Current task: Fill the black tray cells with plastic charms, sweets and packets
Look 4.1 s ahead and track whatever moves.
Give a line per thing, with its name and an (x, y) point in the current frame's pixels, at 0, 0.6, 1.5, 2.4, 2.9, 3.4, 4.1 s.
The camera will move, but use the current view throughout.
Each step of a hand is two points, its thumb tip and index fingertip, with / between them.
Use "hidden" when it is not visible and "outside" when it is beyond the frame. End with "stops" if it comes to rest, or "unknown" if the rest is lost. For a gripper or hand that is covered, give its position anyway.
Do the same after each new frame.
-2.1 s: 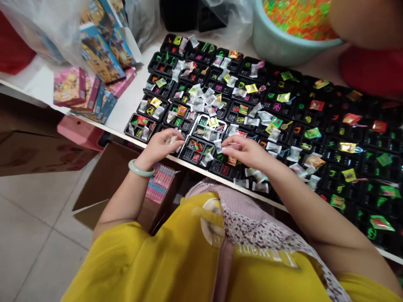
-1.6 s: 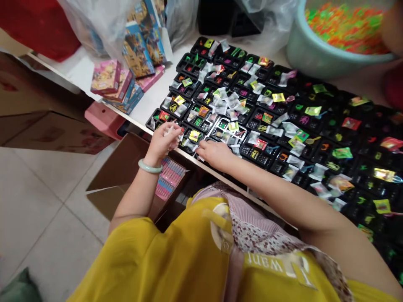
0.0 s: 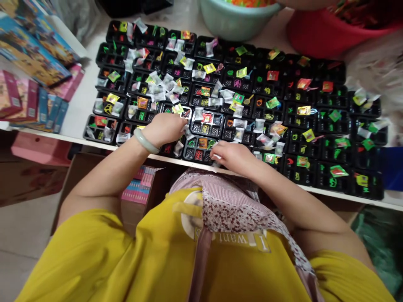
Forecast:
handful of clear-wrapped sweets: (185, 128) (186, 128) (187, 130) (154, 109) (183, 105) (174, 106) (199, 113)
small clear-wrapped sweet: (217, 160) (217, 163) (209, 156) (209, 152) stops
left hand: (184, 133)/(183, 131) (186, 129)/(185, 127) (187, 135)/(188, 132) (161, 110)/(163, 98) (188, 110)/(190, 100) (181, 111)/(181, 101) (200, 117)/(199, 110)
right hand: (214, 158)/(213, 159) (221, 160)/(218, 162) (212, 153)/(203, 153) (204, 109)/(205, 114) (217, 130)/(210, 124) (198, 114)/(197, 107) (209, 126)/(209, 125)

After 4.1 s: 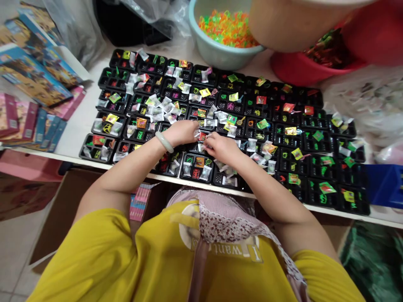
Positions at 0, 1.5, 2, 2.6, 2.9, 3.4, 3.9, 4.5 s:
handful of clear-wrapped sweets: (196, 133) (157, 138) (88, 117) (69, 104) (72, 90) (86, 78) (84, 76) (88, 76)
left hand: (196, 137)/(196, 130) (161, 138)/(160, 134) (85, 97)/(87, 100) (75, 93)/(77, 95) (79, 85)/(76, 87) (91, 77)/(85, 73) (84, 71)/(82, 66) (93, 77)/(92, 74)
right hand: (206, 146)/(205, 144) (178, 140)/(179, 139) (166, 97)/(175, 101) (116, 101)/(116, 102) (124, 80)/(125, 81) (127, 91)/(128, 89) (121, 78)/(118, 77) (111, 69)/(107, 65)

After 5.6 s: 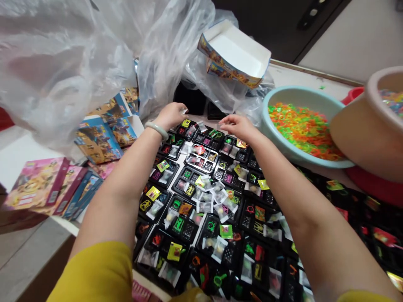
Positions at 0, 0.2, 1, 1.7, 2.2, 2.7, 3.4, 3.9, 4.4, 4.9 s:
handful of clear-wrapped sweets: (184, 111) (203, 122) (205, 124) (186, 147) (180, 140) (195, 148) (220, 153) (215, 157) (191, 159) (177, 169)
left hand: (187, 118)/(187, 112) (202, 126)/(200, 121) (201, 132)/(204, 131) (182, 150)/(183, 149) (189, 144)/(187, 140) (204, 151)/(200, 151) (226, 160)/(221, 158) (221, 161)/(219, 157) (198, 154)/(190, 152) (196, 166)/(188, 163)
right hand: (218, 128)/(218, 126) (218, 142)/(215, 141) (213, 140)/(210, 139) (206, 156)/(202, 151) (217, 163)/(209, 159) (251, 145)/(248, 144) (248, 174)/(249, 165) (245, 177)/(244, 173) (239, 164)/(237, 162) (242, 160)/(239, 157)

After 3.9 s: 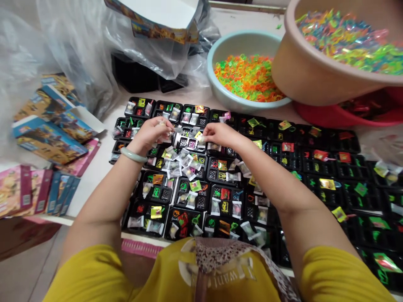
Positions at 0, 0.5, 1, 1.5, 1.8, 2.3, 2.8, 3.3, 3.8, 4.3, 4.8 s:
handful of clear-wrapped sweets: (165, 128) (143, 136) (131, 148) (206, 114) (230, 116) (216, 141) (215, 141) (199, 143) (238, 159) (217, 158) (248, 162)
left hand: (171, 131)/(170, 128) (146, 129)/(140, 130) (148, 141)/(142, 141) (215, 120)/(212, 118) (233, 118)/(231, 116) (217, 148)/(213, 142) (220, 144)/(212, 143) (210, 142)/(206, 141) (238, 162)/(233, 160) (222, 166)/(218, 160) (249, 168)/(247, 160)
right hand: (205, 140)/(204, 137) (196, 130)/(196, 130) (196, 126)/(195, 124) (241, 126)/(239, 125) (239, 125)/(236, 124) (231, 138)/(232, 138) (233, 136)/(233, 134) (239, 142)/(234, 141) (246, 171)/(244, 165) (244, 169)/(242, 164) (250, 147)/(249, 143)

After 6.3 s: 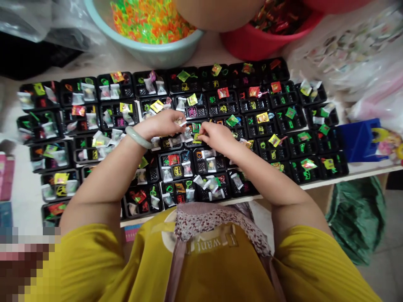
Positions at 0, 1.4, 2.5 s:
handful of clear-wrapped sweets: (181, 122) (200, 163) (205, 182)
left hand: (186, 130)/(184, 129) (195, 164)/(199, 164) (205, 185)/(202, 179)
right hand: (200, 136)/(200, 134) (213, 146)/(209, 147) (228, 154)/(226, 147)

